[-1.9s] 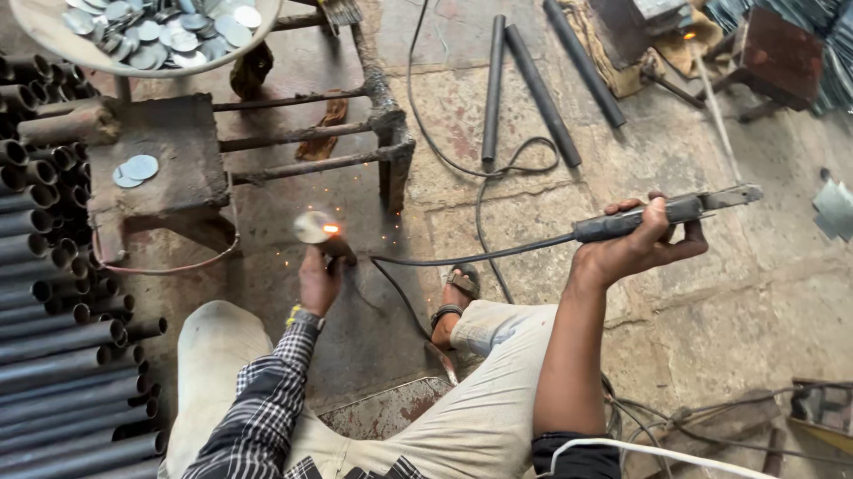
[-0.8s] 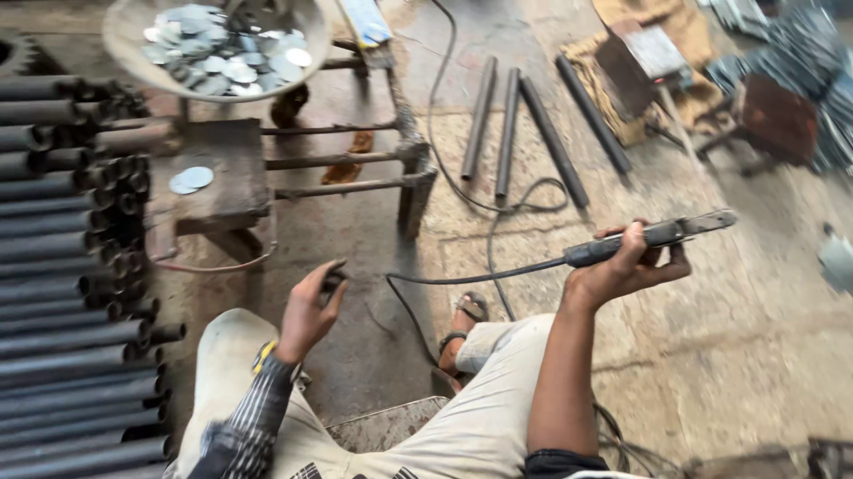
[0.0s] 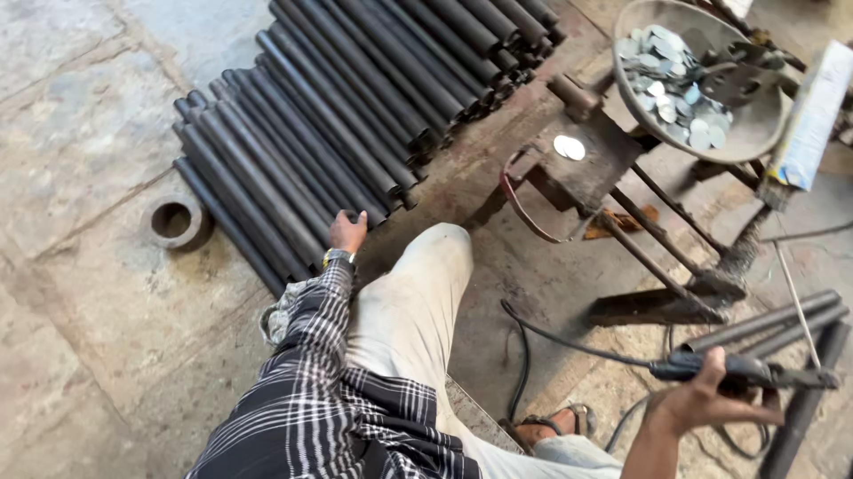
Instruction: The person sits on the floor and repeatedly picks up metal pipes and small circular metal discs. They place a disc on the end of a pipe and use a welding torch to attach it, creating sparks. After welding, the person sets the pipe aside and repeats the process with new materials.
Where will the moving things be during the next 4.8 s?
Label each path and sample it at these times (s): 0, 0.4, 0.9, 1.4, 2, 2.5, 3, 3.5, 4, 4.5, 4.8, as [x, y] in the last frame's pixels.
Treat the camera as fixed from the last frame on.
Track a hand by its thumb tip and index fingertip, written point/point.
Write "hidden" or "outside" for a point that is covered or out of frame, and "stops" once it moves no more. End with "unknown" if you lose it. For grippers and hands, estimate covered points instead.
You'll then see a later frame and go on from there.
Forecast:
welding electrode holder with rod: [740, 371] [736, 363] [734, 366] [721, 369] [713, 388] [764, 438] [767, 446] [723, 389] [720, 378] [717, 363] [714, 363]
dark steel pipe: hidden [277, 163] [280, 165] [270, 162] [322, 91] [579, 143] [597, 220] [567, 220] [569, 220] [581, 237] [581, 237]
small round metal disc: [574, 149] [574, 149] [574, 149] [574, 149] [574, 149] [574, 149] [574, 149] [574, 149] [574, 149] [564, 139] [558, 133]
left hand: [365, 209]/[351, 210] [362, 238]/[350, 228] [346, 240]/[345, 220] [332, 225]/[296, 205] [370, 131]/[371, 137] [596, 185]/[595, 165] [580, 265]/[582, 238] [555, 254]/[550, 225] [554, 261]/[543, 222] [576, 166]/[581, 153] [556, 144]/[556, 126]
right hand: [708, 356]/[768, 383] [712, 353]/[783, 402] [712, 354]/[775, 377] [709, 355]/[755, 379] [706, 367]/[747, 393] [764, 426]/[807, 460] [755, 440]/[804, 461] [704, 382]/[754, 397] [700, 369]/[749, 386] [693, 351]/[741, 371] [690, 352]/[739, 370]

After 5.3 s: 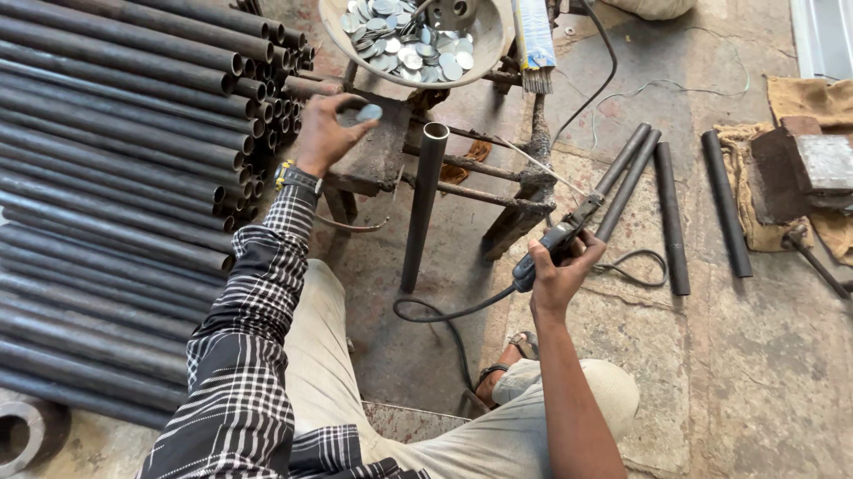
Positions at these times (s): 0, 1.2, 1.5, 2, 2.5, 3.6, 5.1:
welding electrode holder with rod: [557, 241] [526, 230] [524, 228] [520, 230] [516, 230] [525, 227] [508, 228]
small round metal disc: [369, 114] [439, 130] [439, 130] [437, 131] [437, 130] [437, 123] [410, 133]
left hand: [374, 125]/[361, 102] [436, 140]/[431, 124] [431, 136]/[428, 127] [425, 135]/[419, 125] [416, 143]/[421, 125] [389, 157]/[388, 134] [431, 217]/[411, 193]
right hand: [535, 243]/[577, 231] [496, 240]/[545, 224] [493, 237]/[545, 221] [488, 241]/[535, 223] [486, 242]/[534, 223] [493, 238]/[540, 222] [476, 242]/[524, 223]

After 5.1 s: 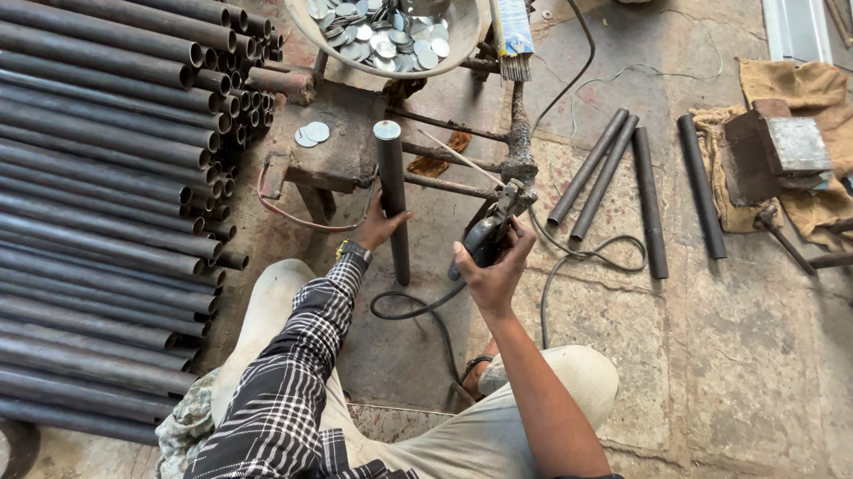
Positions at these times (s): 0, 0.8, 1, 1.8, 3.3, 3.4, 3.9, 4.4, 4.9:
welding electrode holder with rod: [488, 229] [473, 237] [473, 237] [473, 240] [793, 396] [823, 437] outside [713, 340] [609, 254]
dark steel pipe: [395, 202] [399, 204] [399, 204] [399, 204] [437, 244] [468, 243] [617, 169] [570, 125] [570, 125]
small round metal disc: [386, 129] [386, 130] [386, 130] hidden [478, 225] [523, 229] hidden hidden hidden
left hand: [411, 214]/[390, 190] [408, 242]/[364, 222] [380, 280]/[364, 276] [369, 277]/[361, 278] [456, 264]/[447, 241] [481, 266]/[474, 241] [642, 118]/[692, 90] [368, 240]/[363, 218] [222, 275]/[214, 282]
right hand: [456, 244]/[504, 224] [441, 252]/[491, 223] [441, 255]/[491, 225] [441, 256]/[487, 229] [792, 382]/[819, 414] [823, 422]/outside outside [714, 326]/[744, 341] [591, 249]/[642, 254]

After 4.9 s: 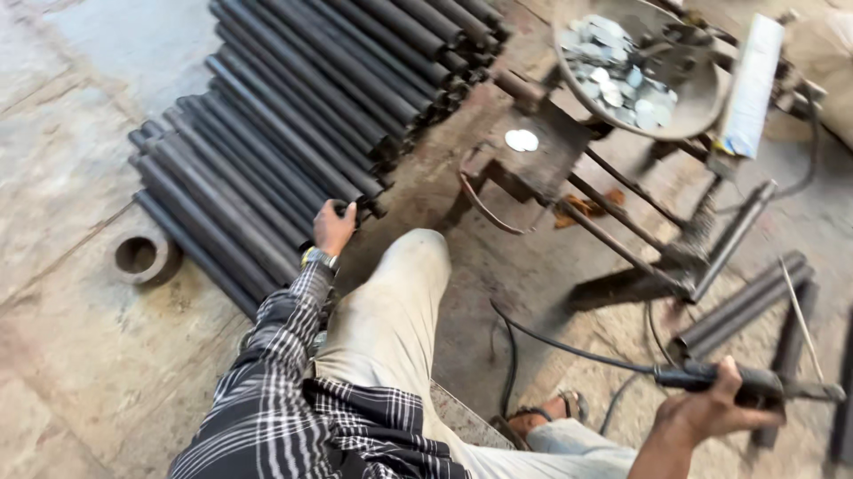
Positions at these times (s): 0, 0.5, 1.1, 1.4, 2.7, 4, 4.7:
welding electrode holder with rod: [744, 385] [731, 367] [729, 368] [719, 383] [737, 429] [722, 392] [689, 350]
dark steel pipe: [284, 129] [273, 130] [268, 130] [270, 150] [477, 104] [541, 214] [557, 228]
left hand: [354, 203]/[344, 206] [373, 194]/[350, 171] [345, 204]/[309, 172] [335, 202]/[312, 205] [517, 170]/[509, 150] [528, 255]/[522, 224] [530, 162]/[531, 144]
right hand: [726, 368]/[783, 404] [712, 357]/[758, 370] [721, 347]/[747, 361] [719, 343]/[743, 356] [730, 405]/[773, 435] [696, 375]/[757, 395] [652, 329]/[718, 347]

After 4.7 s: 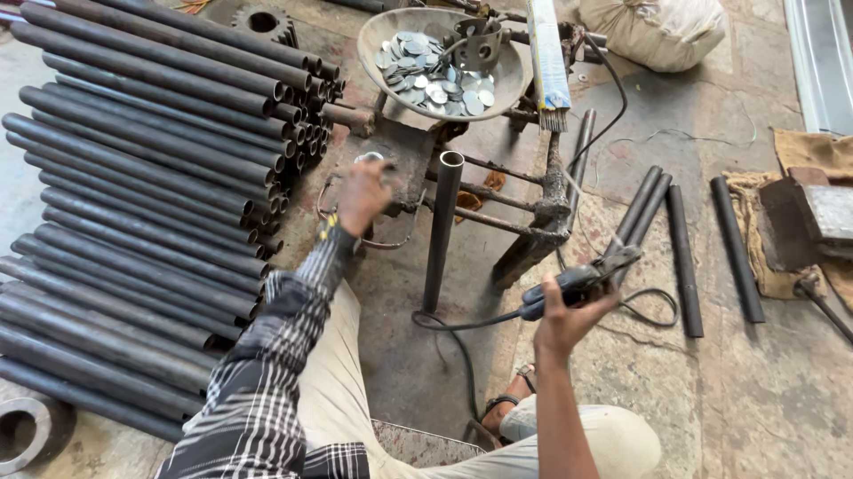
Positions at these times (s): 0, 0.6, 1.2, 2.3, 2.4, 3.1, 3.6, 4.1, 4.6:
welding electrode holder with rod: [580, 282] [560, 278] [536, 260] [504, 254] [504, 254] [501, 252] [503, 251] [500, 252] [508, 257]
small round metal disc: [372, 157] [408, 154] [447, 152] [444, 151] [446, 151] [447, 149] [450, 149] stops
left hand: [397, 179]/[392, 163] [377, 158]/[370, 143] [445, 167]/[440, 151] [443, 157]/[434, 143] [441, 157]/[433, 146] [424, 137]/[426, 153] [424, 138]/[429, 147] [384, 202]/[395, 190] [423, 284]/[430, 282]
right hand: [544, 278]/[600, 269] [530, 276]/[583, 264] [503, 267]/[559, 251] [473, 261]/[526, 239] [472, 261]/[525, 238] [470, 262]/[520, 238] [471, 263]/[522, 236] [467, 263]/[516, 239] [472, 266]/[528, 244]

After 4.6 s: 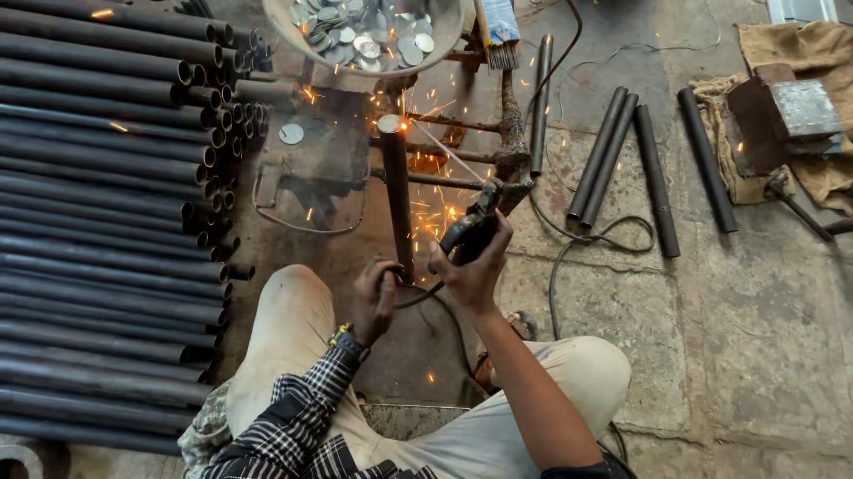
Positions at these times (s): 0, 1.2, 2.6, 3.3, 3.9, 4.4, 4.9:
welding electrode holder with rod: [469, 229] [471, 224] [461, 225] [464, 225] [447, 244] [443, 236] [444, 234]
left hand: [389, 272]/[397, 268] [395, 210]/[383, 192] [360, 255]/[349, 247] [359, 256]/[352, 250] [382, 258]/[372, 250] [356, 255]/[350, 250] [354, 255]/[350, 251]
right hand: [433, 245]/[487, 211] [443, 243]/[493, 210] [429, 247]/[473, 217] [434, 243]/[477, 215] [419, 259]/[466, 232] [415, 259]/[456, 229] [416, 257]/[459, 227]

